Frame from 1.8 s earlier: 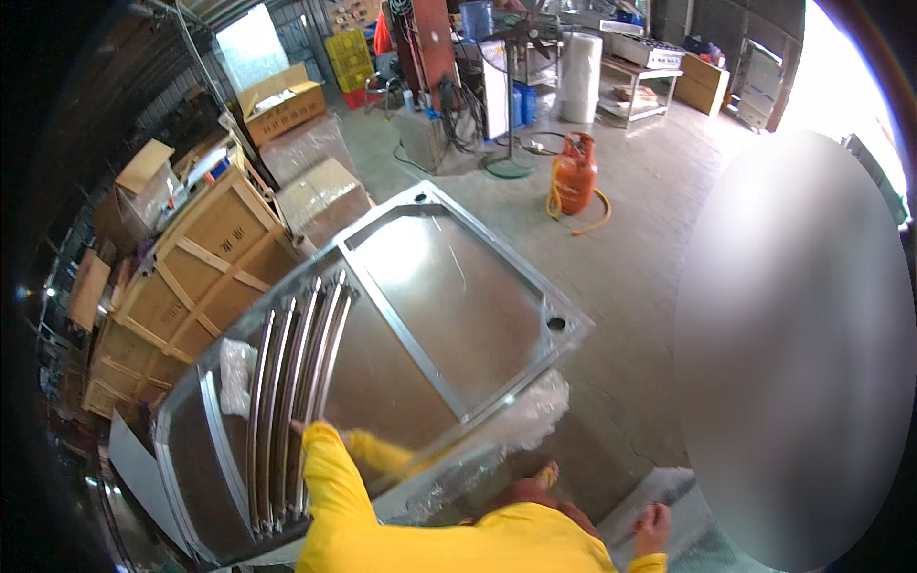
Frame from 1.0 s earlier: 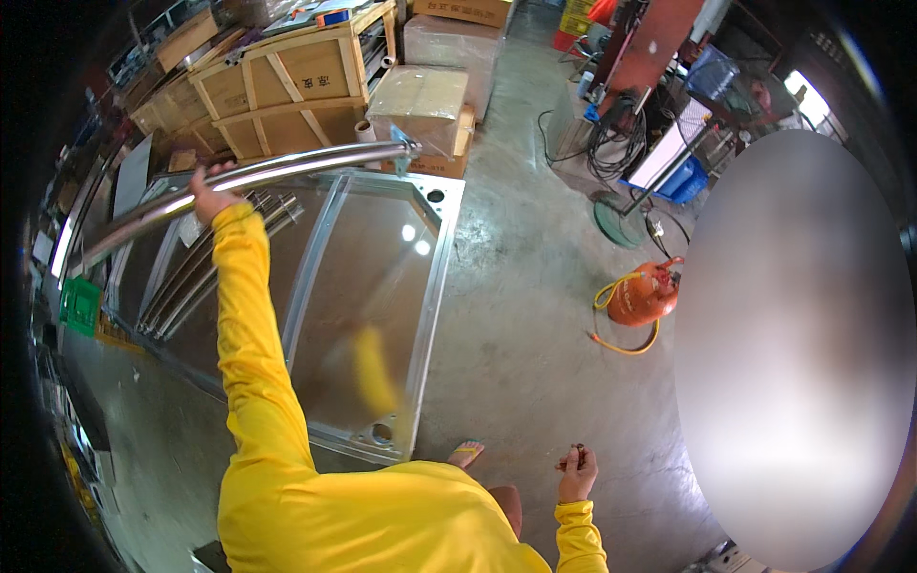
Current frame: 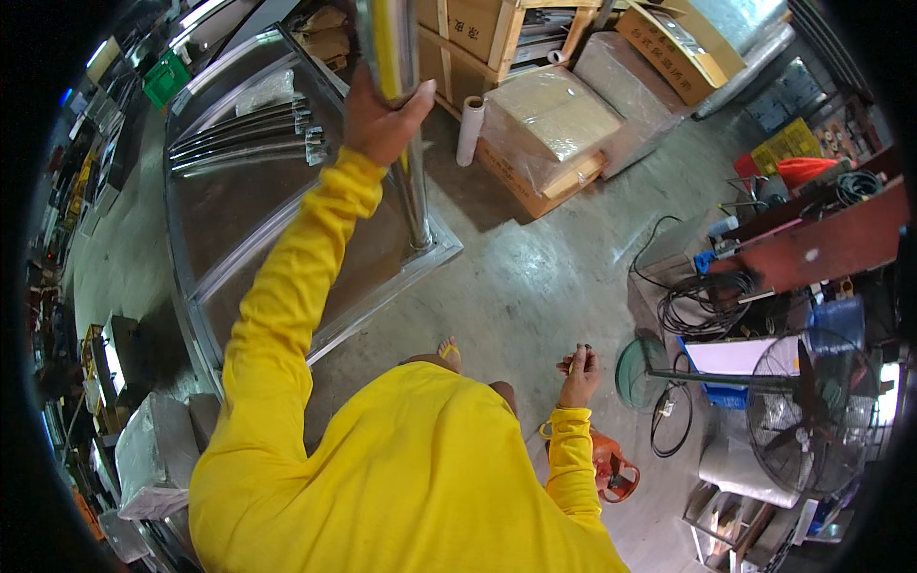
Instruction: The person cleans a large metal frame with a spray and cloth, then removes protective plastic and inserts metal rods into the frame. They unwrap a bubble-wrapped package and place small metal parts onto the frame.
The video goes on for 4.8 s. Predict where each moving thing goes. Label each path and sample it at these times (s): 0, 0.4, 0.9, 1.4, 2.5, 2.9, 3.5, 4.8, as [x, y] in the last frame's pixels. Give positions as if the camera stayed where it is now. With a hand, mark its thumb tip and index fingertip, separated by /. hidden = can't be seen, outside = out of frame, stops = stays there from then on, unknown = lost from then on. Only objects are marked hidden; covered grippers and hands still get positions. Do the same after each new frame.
shiny steel tube leg: [396, 93] [391, 94] [380, 115] [392, 138] stops
shiny steel tube leg: [244, 155] [244, 155] [244, 155] [244, 155] [207, 169] [159, 225] [124, 315] [96, 356]
small folding knife: [582, 357] [548, 292] [551, 251] [400, 337] hidden hidden [254, 522] [246, 529]
left hand: [435, 85]/[410, 73] [413, 108]/[406, 89] [402, 141]/[373, 114] [382, 344]/[389, 327] [283, 415]/[296, 418] [248, 451]/[258, 450] [247, 516]/[260, 516] [238, 523]/[251, 524]
right hand: [580, 349]/[574, 351] [545, 286]/[540, 291] [549, 248]/[544, 254] [397, 345]/[385, 334] [264, 180]/[276, 164] [195, 247]/[199, 251] [145, 337]/[151, 295] [156, 378]/[154, 353]

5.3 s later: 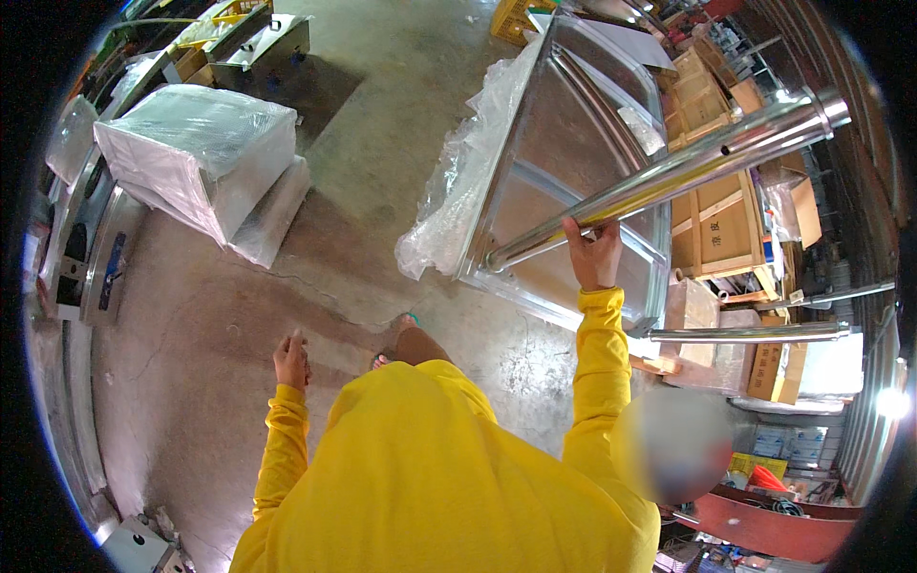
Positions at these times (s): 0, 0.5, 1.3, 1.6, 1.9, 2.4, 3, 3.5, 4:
shiny steel tube leg: [599, 115] [599, 115] [599, 115] [599, 115] [594, 116] [591, 116] outside outside outside
left hand: [296, 330]/[304, 343] [345, 249]/[343, 264] [350, 131]/[339, 137] [388, 84]/[381, 90] [363, 77]/[357, 80] [388, 55]/[380, 59] [433, 30]/[427, 32] [415, 6]/[411, 9] [431, 12]/[427, 15]
right hand: [564, 221]/[590, 210] [561, 249]/[585, 233] [446, 246]/[451, 252] [520, 116]/[519, 130] [590, 123]/[602, 120] [601, 128]/[602, 126] outside outside outside

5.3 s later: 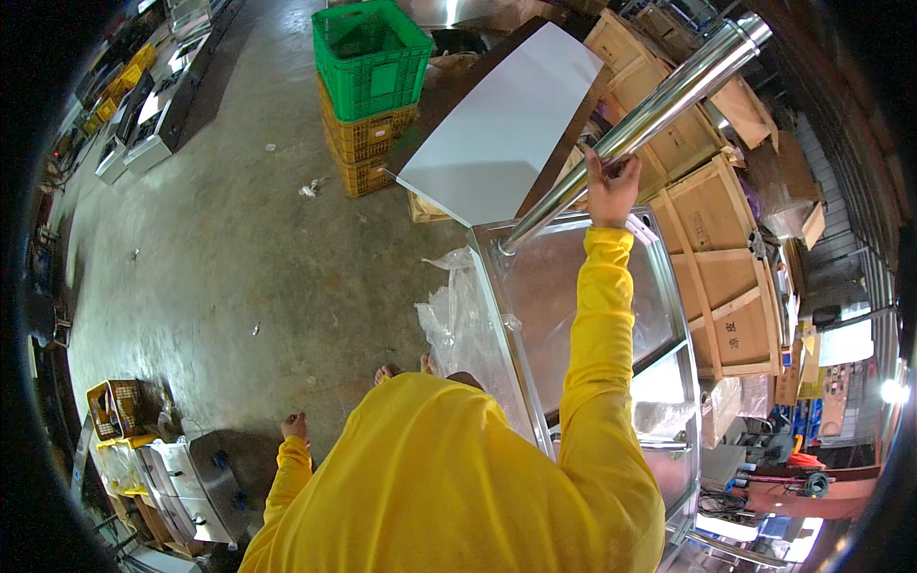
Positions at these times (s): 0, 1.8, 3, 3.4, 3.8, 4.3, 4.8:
shiny steel tube leg: [630, 132] [548, 216] stops
shiny steel tube leg: [652, 446] [618, 448] [775, 295] [764, 211] [744, 181] [733, 181] [734, 186]
left hand: [301, 411]/[303, 418] [447, 307]/[437, 310] [544, 334]/[533, 338] [539, 309]/[532, 312] stops
right hand: [589, 155]/[616, 153] [595, 445]/[605, 432] [790, 315]/[794, 315] [749, 210]/[761, 210] [743, 175]/[749, 173] [743, 168]/[752, 173] [743, 167]/[752, 165]

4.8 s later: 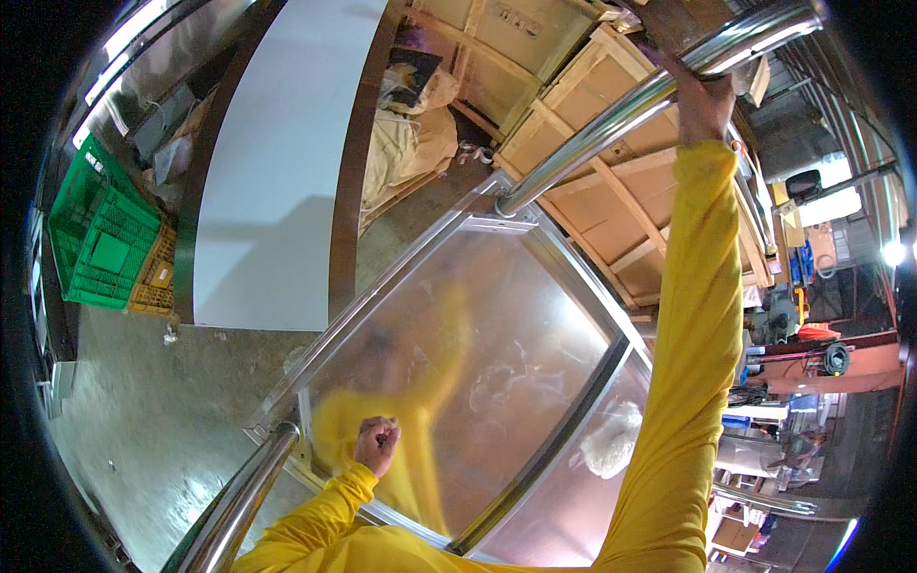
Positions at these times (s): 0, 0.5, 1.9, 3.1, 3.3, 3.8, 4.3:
shiny steel tube leg: [652, 95] [640, 102] [640, 143] stops
bubble-wrapped package: [609, 438] [609, 438] [609, 438] [609, 438] [609, 438] [609, 437] [545, 545]
small folding knife: [383, 435] [383, 435] hidden [592, 538] [590, 549] [595, 558] outside
left hand: [397, 430]/[391, 433] [396, 429]/[391, 434] [498, 462]/[503, 457] [594, 543]/[587, 539] [597, 544]/[595, 538] [595, 453]/[597, 424] [525, 562]/[540, 542]
right hand: [665, 52]/[682, 41] [669, 50]/[685, 50] [465, 494]/[482, 468] [593, 545]/[589, 535] [587, 556]/[583, 548] [588, 565]/[589, 561] outside

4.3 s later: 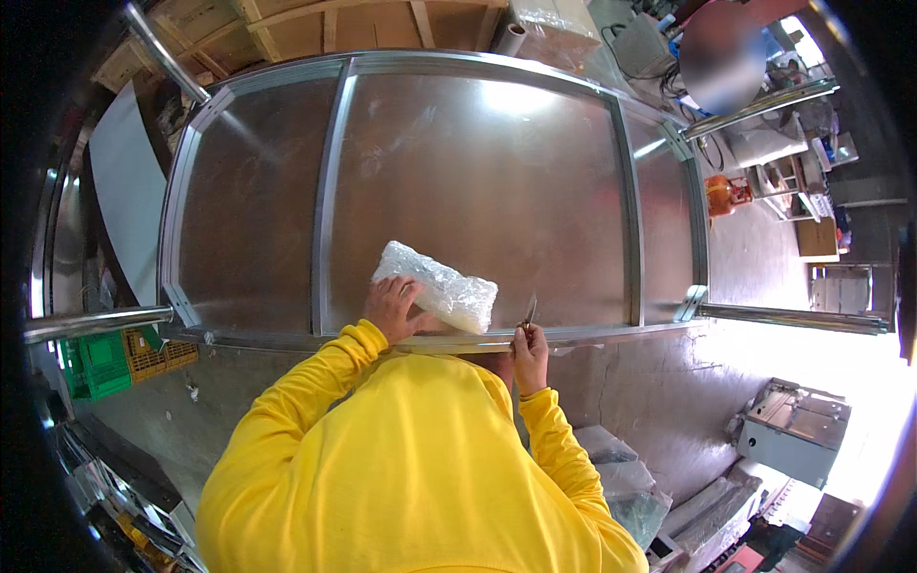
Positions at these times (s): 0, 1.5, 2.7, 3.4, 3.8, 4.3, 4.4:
small folding knife: [529, 319] hidden [421, 266] [437, 264] [446, 264] [434, 268] [425, 268]
left hand: [429, 322]/[421, 284] [414, 291]/[399, 279] [416, 294]/[406, 285] [419, 299]/[406, 282] [430, 304]/[430, 291] [417, 304]/[417, 296] [406, 307]/[406, 295]
right hand: [520, 328]/[516, 328] [534, 313]/[537, 310] [434, 276]/[441, 271] [516, 286]/[521, 279] [445, 292]/[454, 271] [440, 289]/[444, 273] [432, 292]/[435, 277]

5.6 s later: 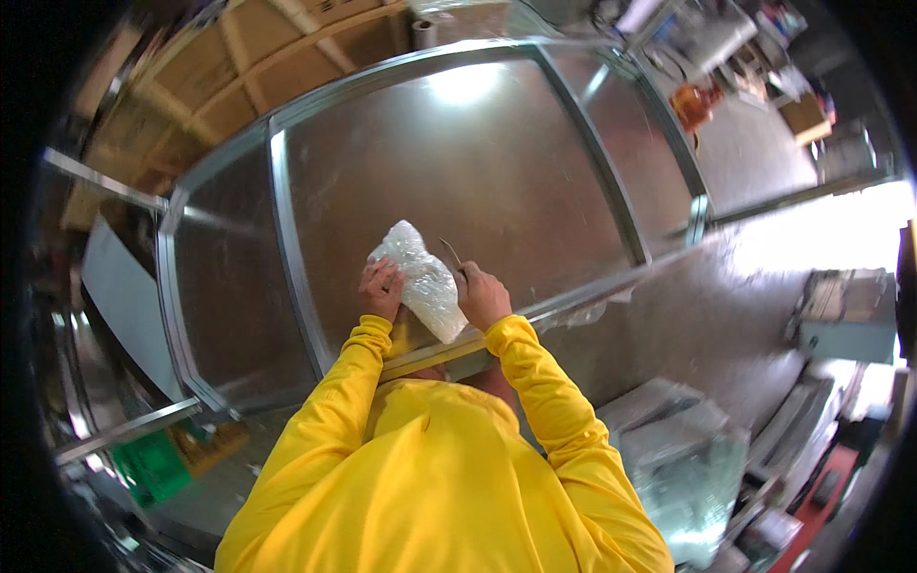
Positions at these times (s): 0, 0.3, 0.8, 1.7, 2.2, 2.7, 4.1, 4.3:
bubble-wrapped package: [420, 281] [419, 283] [427, 284] [428, 279] [422, 283] [420, 290] [422, 297] [424, 306]
small folding knife: [454, 259] [412, 255] [482, 329] [479, 300] [418, 260] [427, 275] [417, 253] [417, 251]
left hand: [400, 276]/[393, 267] [408, 277]/[402, 272] [403, 275]/[400, 274] [422, 279]/[411, 262] [410, 275]/[406, 271] [407, 277]/[400, 275] [420, 325]/[418, 313] [421, 337]/[410, 317]
right hand: [457, 274]/[463, 272] [421, 267]/[432, 265] [485, 337]/[491, 330] [483, 311]/[497, 309] [420, 269]/[432, 266] [425, 284]/[436, 279] [427, 267]/[429, 258] [421, 278]/[427, 264]

